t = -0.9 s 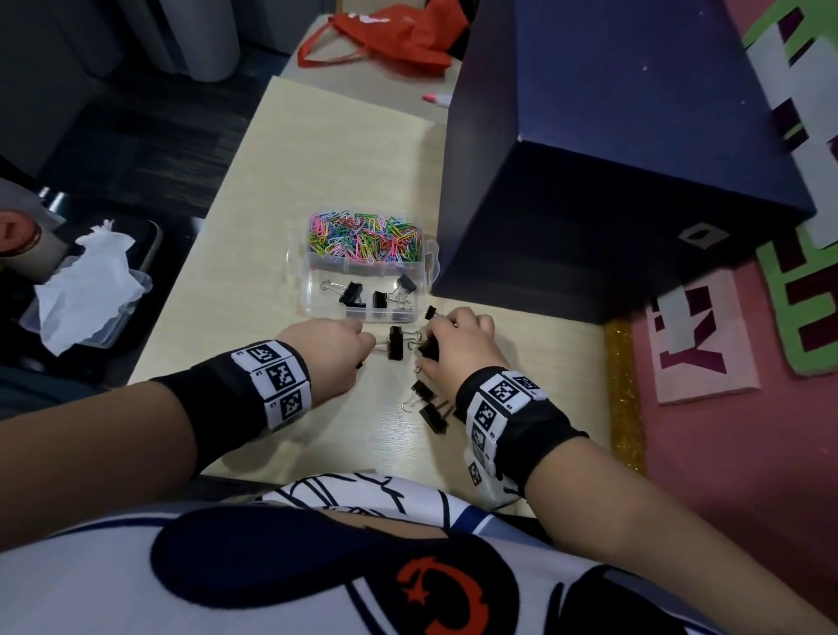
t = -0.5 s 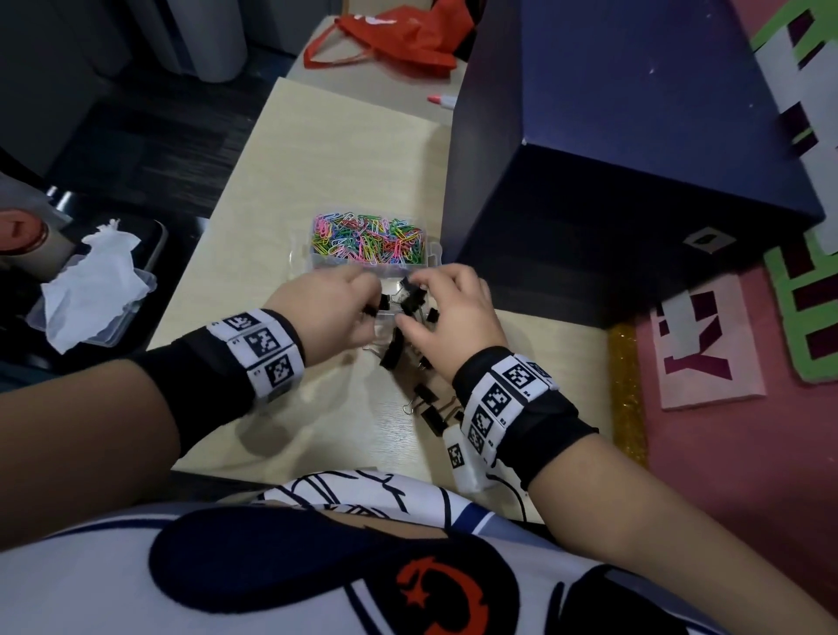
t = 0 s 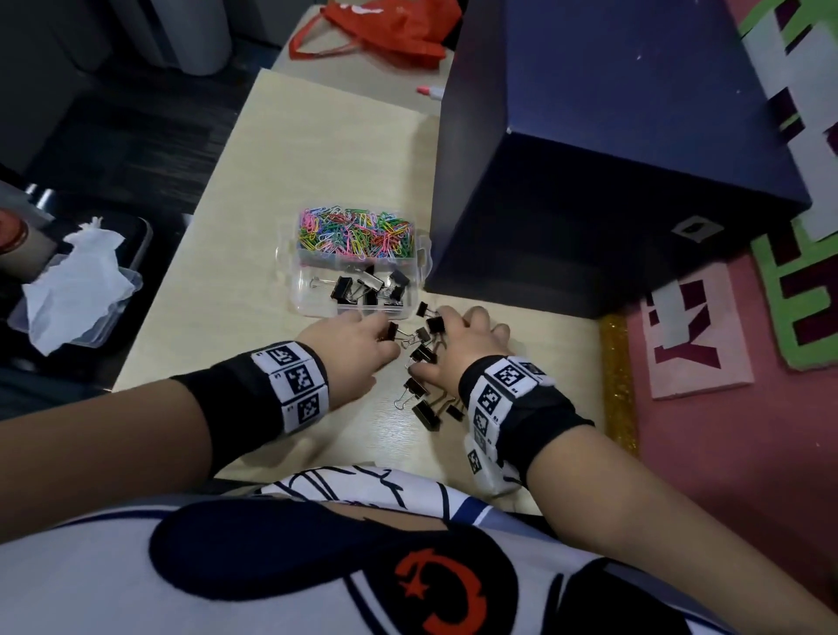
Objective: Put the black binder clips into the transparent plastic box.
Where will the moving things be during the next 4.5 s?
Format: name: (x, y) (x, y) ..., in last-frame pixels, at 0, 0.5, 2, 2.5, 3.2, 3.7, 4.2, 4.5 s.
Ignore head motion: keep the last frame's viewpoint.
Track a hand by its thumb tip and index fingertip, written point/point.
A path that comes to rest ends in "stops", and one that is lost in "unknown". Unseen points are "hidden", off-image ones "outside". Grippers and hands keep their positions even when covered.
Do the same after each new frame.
black binder clip: (415, 388) (415, 388) (415, 388) (415, 388) (388, 368) (368, 354) hidden hidden
small black binder clip: (422, 309) (422, 309) (422, 309) (422, 309) (422, 309) (422, 309) (422, 309) (428, 351)
black binder clip: hidden hidden hidden hidden (450, 366) (441, 342) (455, 387) (446, 372)
black binder clip: hidden hidden (347, 369) (363, 348) hidden hidden hidden hidden
left hand: (378, 372)/(395, 345) (379, 348)/(384, 325) (350, 342)/(362, 333) (372, 354)/(371, 338) (401, 396)/(421, 381) (360, 357)/(374, 335) (355, 313)/(366, 283) (380, 375)/(410, 358)
right hand: (412, 363)/(443, 313) (428, 331)/(427, 312) (413, 317)/(409, 306) (470, 381)/(470, 356) (449, 382)/(447, 359) (432, 357)/(441, 332) (442, 359)/(449, 315) (442, 388)/(421, 340)

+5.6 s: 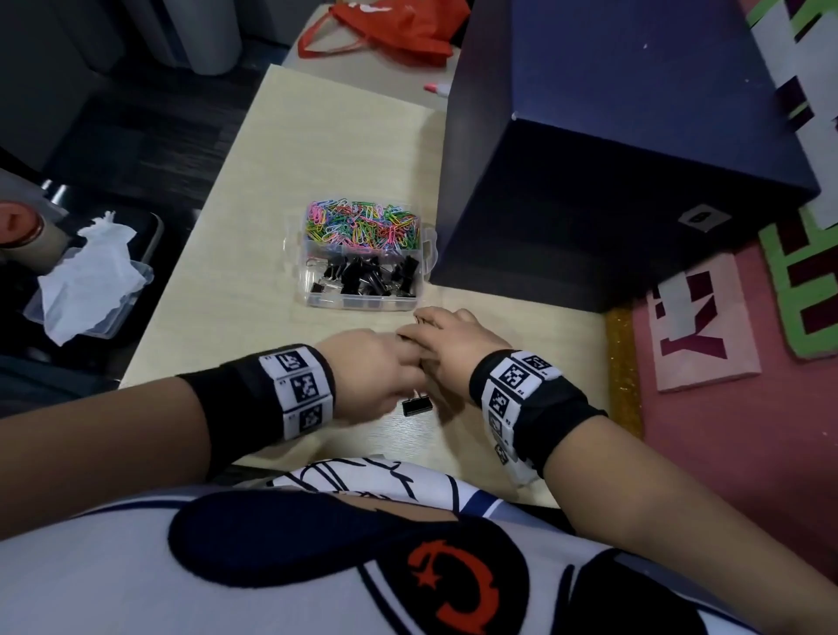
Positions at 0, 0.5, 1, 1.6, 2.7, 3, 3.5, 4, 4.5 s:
transparent plastic box: (361, 254) (361, 254) (361, 254) (361, 280) (386, 332) (399, 334) (406, 345) (379, 345) (374, 337)
left hand: (396, 392)/(418, 384) (380, 379)/(388, 375) (348, 287)/(356, 273) (360, 319)/(352, 328) (338, 304)/(334, 289) (352, 311)/(346, 300) (359, 324)/(351, 311) (328, 316)/(324, 302) (319, 310)/(316, 297)
right hand: (427, 360)/(400, 329) (445, 352)/(446, 341) (416, 340)/(419, 316) (420, 361)/(419, 329) (483, 377)/(476, 373) (507, 392)/(501, 387) (443, 343)/(455, 335) (445, 371)/(410, 360) (440, 345)/(449, 336)

